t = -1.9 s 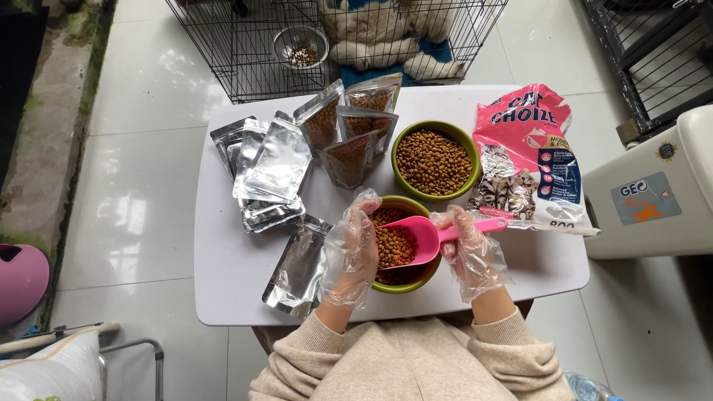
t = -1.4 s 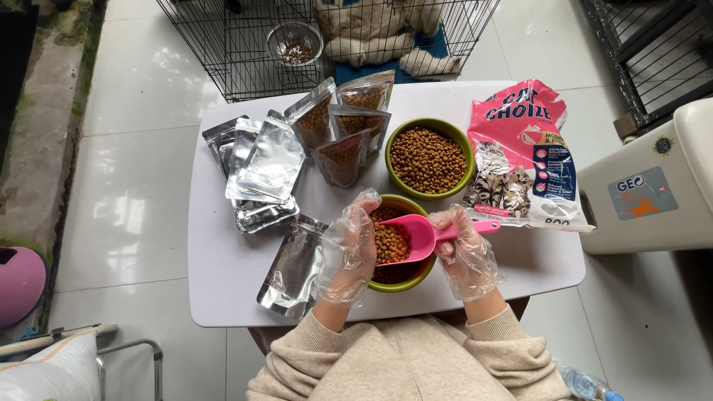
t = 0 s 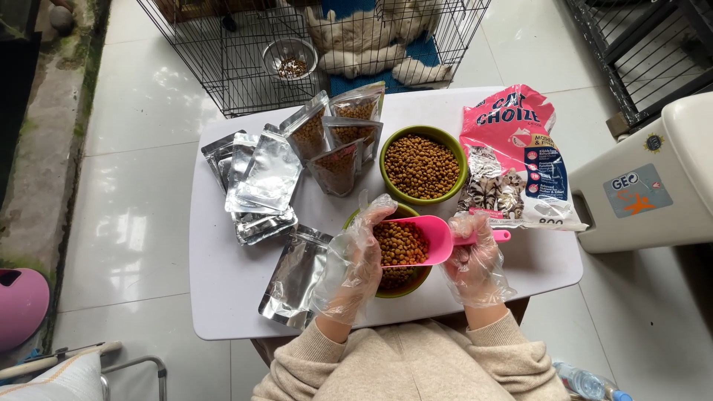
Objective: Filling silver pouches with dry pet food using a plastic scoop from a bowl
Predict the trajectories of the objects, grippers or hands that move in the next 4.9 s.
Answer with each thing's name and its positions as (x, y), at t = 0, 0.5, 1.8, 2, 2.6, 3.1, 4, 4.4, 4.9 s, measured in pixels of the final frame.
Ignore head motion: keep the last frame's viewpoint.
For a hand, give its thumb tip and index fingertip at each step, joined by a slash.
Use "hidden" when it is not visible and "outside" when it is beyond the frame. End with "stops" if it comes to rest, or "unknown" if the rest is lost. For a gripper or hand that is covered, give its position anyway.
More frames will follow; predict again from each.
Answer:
pink plastic scoop: (435, 239) (437, 237) (510, 230) (511, 230) (505, 240) (461, 245) (423, 235) (428, 239) (427, 245)
left hand: (367, 240)/(390, 205) (356, 252)/(389, 198) (354, 237)/(371, 213) (354, 236)/(372, 214) (356, 236)/(372, 215) (356, 238)/(371, 215) (385, 234)/(380, 215) stops
right hand: (483, 216)/(466, 236) (488, 218)/(472, 236) (592, 198)/(564, 224) (594, 198)/(563, 224) (589, 217)/(554, 238) (474, 242)/(484, 233) (450, 253)/(423, 209) (431, 201)/(435, 219) (431, 209)/(433, 221)

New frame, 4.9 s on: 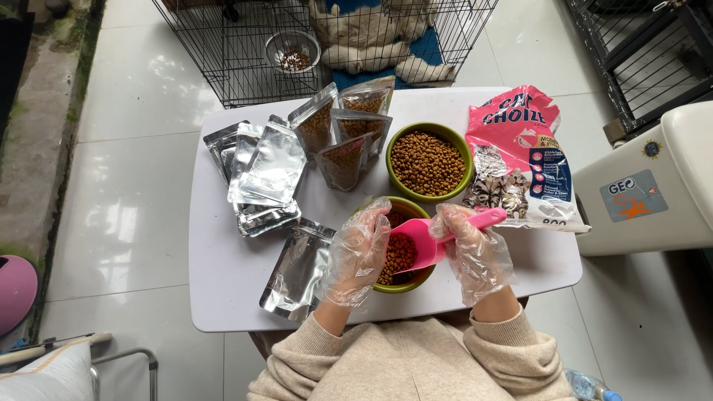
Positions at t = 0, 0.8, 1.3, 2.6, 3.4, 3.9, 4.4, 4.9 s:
left hand: (389, 227)/(385, 207) (390, 223)/(386, 202) (358, 214)/(376, 196) (398, 225)/(389, 207) stops
right hand: (434, 202)/(436, 215) (448, 204)/(452, 226) (438, 216)/(444, 232) (439, 208)/(440, 231) stops

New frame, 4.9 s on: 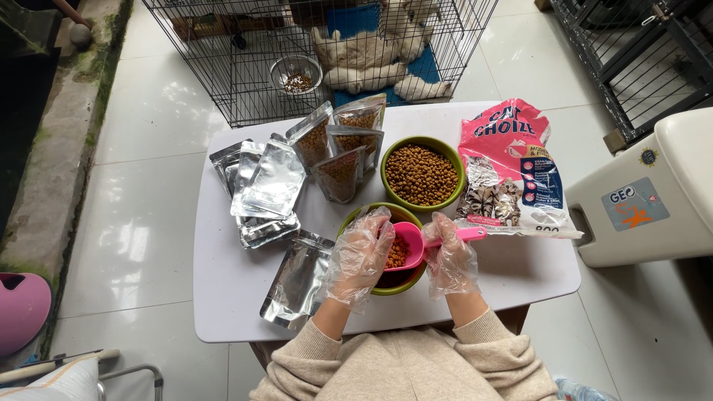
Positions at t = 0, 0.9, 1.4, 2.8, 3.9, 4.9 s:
pink plastic scoop: (414, 243) (417, 244) (417, 242) (416, 242) (415, 239) (450, 228)
left hand: (393, 230)/(383, 214) (399, 249)/(402, 222) (399, 248)/(399, 219) (400, 249)/(390, 216) (367, 229)/(380, 213) (336, 235)/(358, 201)
right hand: (435, 214)/(437, 236) (439, 214)/(438, 240) (439, 214)/(438, 239) (436, 212)/(434, 246) (457, 207)/(437, 234) (515, 204)/(493, 226)

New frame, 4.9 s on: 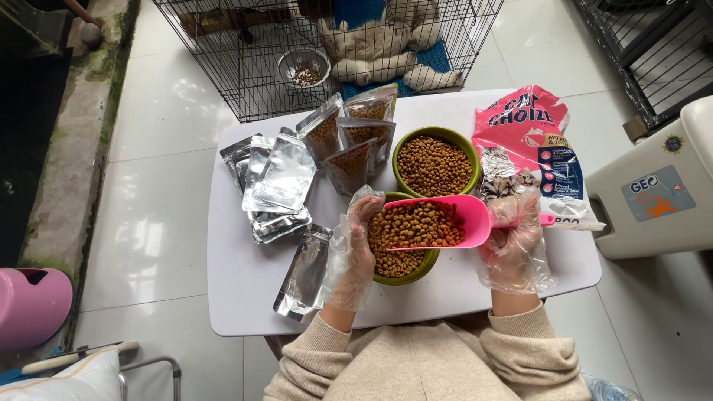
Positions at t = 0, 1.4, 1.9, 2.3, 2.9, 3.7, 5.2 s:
pink plastic scoop: (466, 222) (465, 222) (427, 227) (433, 218) (403, 221) (414, 202) (434, 233)
left hand: (350, 230)/(371, 195) (363, 227)/(380, 202) (379, 242)/(376, 223) (357, 231)/(364, 202) (378, 240)/(365, 203) (396, 226)/(385, 204) (410, 236)/(397, 207)
right hand: (535, 196)/(511, 219) (468, 206)/(480, 210) (414, 222)/(421, 218) (431, 202)/(442, 205) (406, 214)/(413, 217) (394, 160)/(406, 180) (438, 212)/(436, 221)

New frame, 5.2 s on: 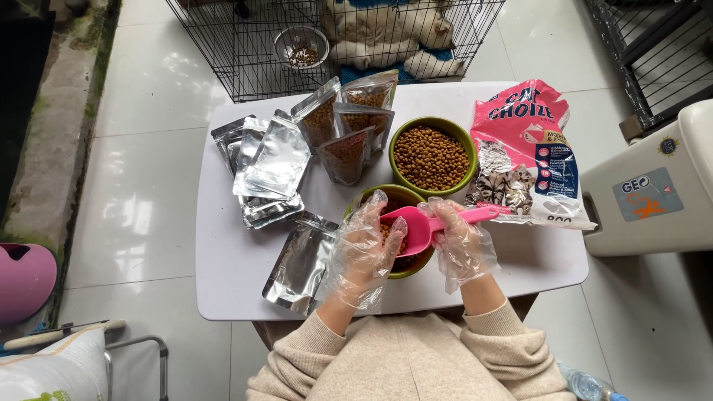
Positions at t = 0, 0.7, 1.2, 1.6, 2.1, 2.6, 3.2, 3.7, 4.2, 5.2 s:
pink plastic scoop: (424, 226) (435, 225) (467, 208) (471, 192) (413, 209) (391, 201) (419, 205) (430, 215) (436, 206) (436, 206)
empty silver pouch: (300, 264) (300, 264) (300, 264) (300, 264) (299, 264) (306, 258) (302, 257) (295, 260) (298, 258) (369, 252)
left hand: (401, 228)/(389, 199) (398, 229)/(390, 197) (369, 221)/(372, 191) (336, 243)/(342, 231) (344, 259)/(306, 214) (345, 243)/(310, 210) (335, 256)/(300, 214) (322, 256)/(289, 224) (319, 263)/(294, 229) (407, 249)/(381, 209)
right hand: (430, 205)/(427, 214) (449, 209)/(456, 223) (499, 185)/(496, 200) (524, 175)/(511, 200) (474, 219)/(464, 202) (452, 186)/(458, 193) (460, 184)/(474, 192) (504, 188)/(509, 173) (531, 230)/(540, 229) (396, 231)/(385, 226)

